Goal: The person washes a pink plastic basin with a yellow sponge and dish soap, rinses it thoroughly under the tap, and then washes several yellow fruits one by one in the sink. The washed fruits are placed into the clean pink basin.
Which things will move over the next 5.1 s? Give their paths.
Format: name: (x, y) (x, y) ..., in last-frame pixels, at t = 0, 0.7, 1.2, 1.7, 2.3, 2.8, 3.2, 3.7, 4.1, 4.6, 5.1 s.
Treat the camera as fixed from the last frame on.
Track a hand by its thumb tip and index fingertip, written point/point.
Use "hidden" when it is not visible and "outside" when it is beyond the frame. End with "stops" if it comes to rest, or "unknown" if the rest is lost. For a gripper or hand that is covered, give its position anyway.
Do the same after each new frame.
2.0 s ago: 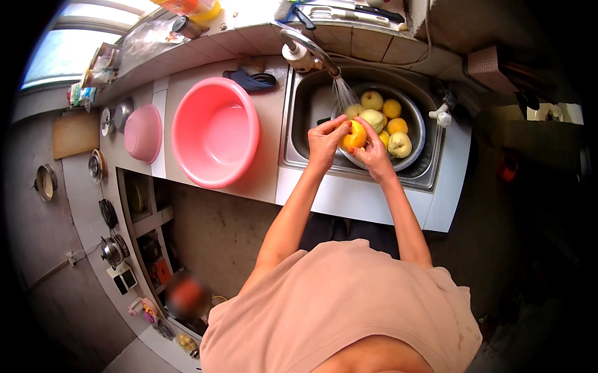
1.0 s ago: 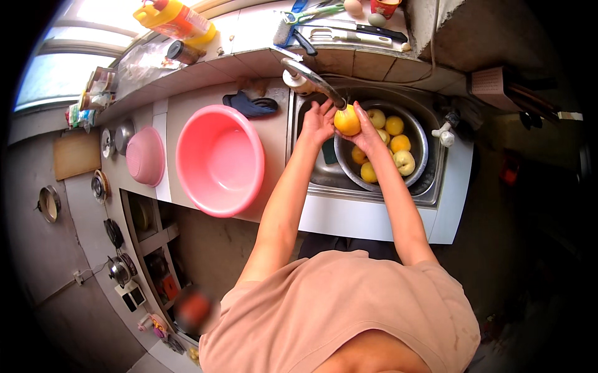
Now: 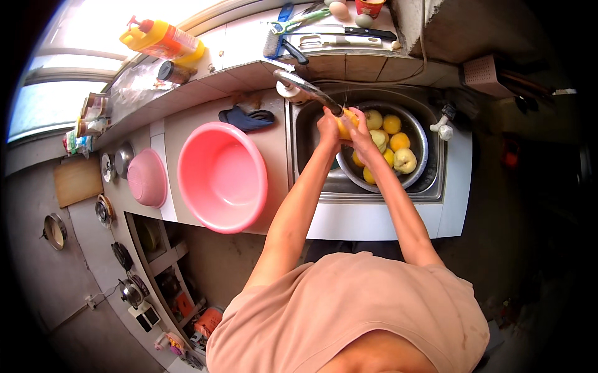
yellow round fruit: (347, 124) (343, 117) (337, 135) (247, 156) (244, 179) (250, 185) stops
pale yellow-green fruit: (372, 119) (372, 119) (372, 119) (372, 120) (362, 115) (346, 124) (355, 127) (343, 130) (337, 129) (339, 122) (340, 123)
left hand: (329, 106)/(342, 111) (327, 103)/(343, 111) (340, 134)/(338, 117) (266, 161)/(232, 145) (254, 181)/(232, 169) (345, 125)/(333, 110) (350, 109)/(351, 110) (333, 116)/(342, 115) (319, 114)/(330, 111) (326, 108)/(335, 113) (330, 107)/(336, 106)
right hand: (349, 112)/(343, 111) (343, 118)/(346, 118) (372, 151)/(380, 138) (365, 125)/(378, 110) (357, 122)/(367, 108) (358, 108)/(341, 111) (357, 115)/(355, 111) (348, 115)/(343, 117) (345, 111)/(336, 113) (344, 116)/(341, 113) (346, 116)/(345, 112)

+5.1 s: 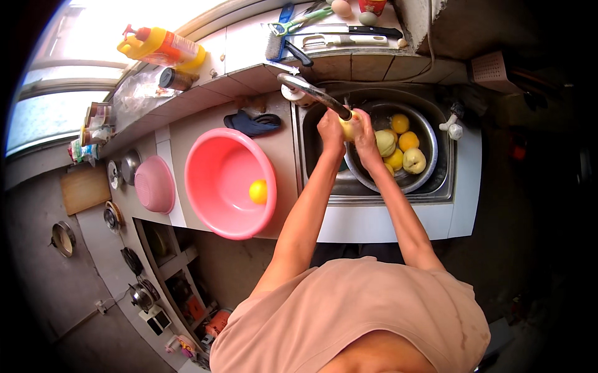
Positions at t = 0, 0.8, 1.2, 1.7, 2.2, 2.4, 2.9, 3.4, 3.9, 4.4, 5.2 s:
pale yellow-green fruit: (348, 126) (356, 125) (351, 124) (349, 124) (340, 127) (348, 131) (293, 144) (231, 174) (239, 171) (248, 167) (248, 167)
yellow round fruit: (400, 123) (400, 123) (400, 123) (400, 123) (400, 123) (400, 123) (399, 123) (397, 114) (351, 124) (363, 123) (351, 129)
left hand: (337, 109)/(343, 108) (353, 118)/(350, 113) (329, 111)/(343, 112) (333, 109)/(344, 111) (338, 116)/(338, 113) (349, 122)/(351, 123) (304, 156)/(285, 128) (244, 177)/(218, 164) (253, 154)/(244, 144) (357, 103)/(358, 104) (352, 124)/(349, 116)
right hand: (354, 118)/(352, 114) (368, 107)/(354, 113) (351, 122)/(355, 111) (350, 126)/(357, 110) (354, 119)/(346, 123) (358, 128)/(355, 125) (392, 126)/(406, 125) (388, 121)/(407, 110) (359, 116)/(346, 116) (368, 119)/(366, 110) (359, 109)/(341, 112)

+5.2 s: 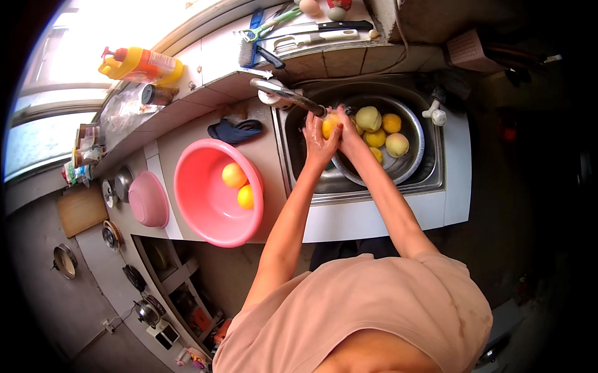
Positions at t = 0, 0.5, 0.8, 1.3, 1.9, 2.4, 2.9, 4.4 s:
yellow round fruit: (332, 126) (331, 128) (321, 131) (322, 127) (337, 119) (318, 125) (332, 120) (247, 171)
left hand: (331, 121)/(328, 113) (317, 117)/(322, 114) (310, 115)/(317, 116) (313, 108)/(320, 112) (337, 112)/(332, 104) (309, 115)/(312, 113) (314, 110)/(324, 109) (264, 173)/(233, 161)
right hand: (339, 105)/(321, 111) (337, 110)/(326, 115) (331, 124)/(322, 118) (332, 110)/(323, 114) (349, 106)/(330, 113) (332, 106)/(318, 110) (325, 126)/(338, 106) (355, 157)/(341, 144)

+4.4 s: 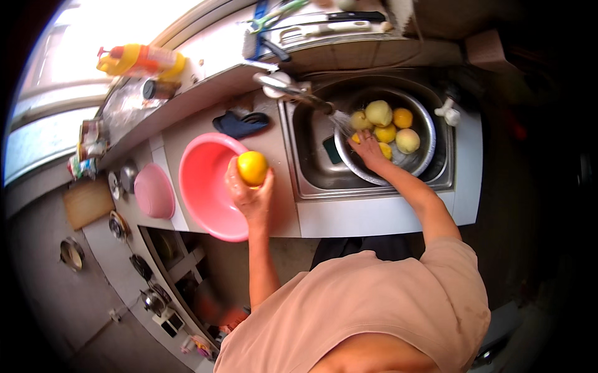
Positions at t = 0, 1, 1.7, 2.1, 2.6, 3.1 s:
yellow round fruit: (252, 168) (235, 204) stops
orange-yellow fruit: (358, 139) (340, 120) (344, 117) (340, 111) stops
left hand: (270, 169)/(238, 157) (331, 136)/(325, 122) (346, 110)/(345, 104) (342, 111)/(331, 101) (323, 99)/(329, 103) (330, 104)/(330, 97)
right hand: (364, 151)/(350, 138) (352, 100)/(333, 107) (353, 100)/(342, 103) (348, 99)/(339, 102) (332, 116)/(339, 104) (344, 105)/(338, 104)

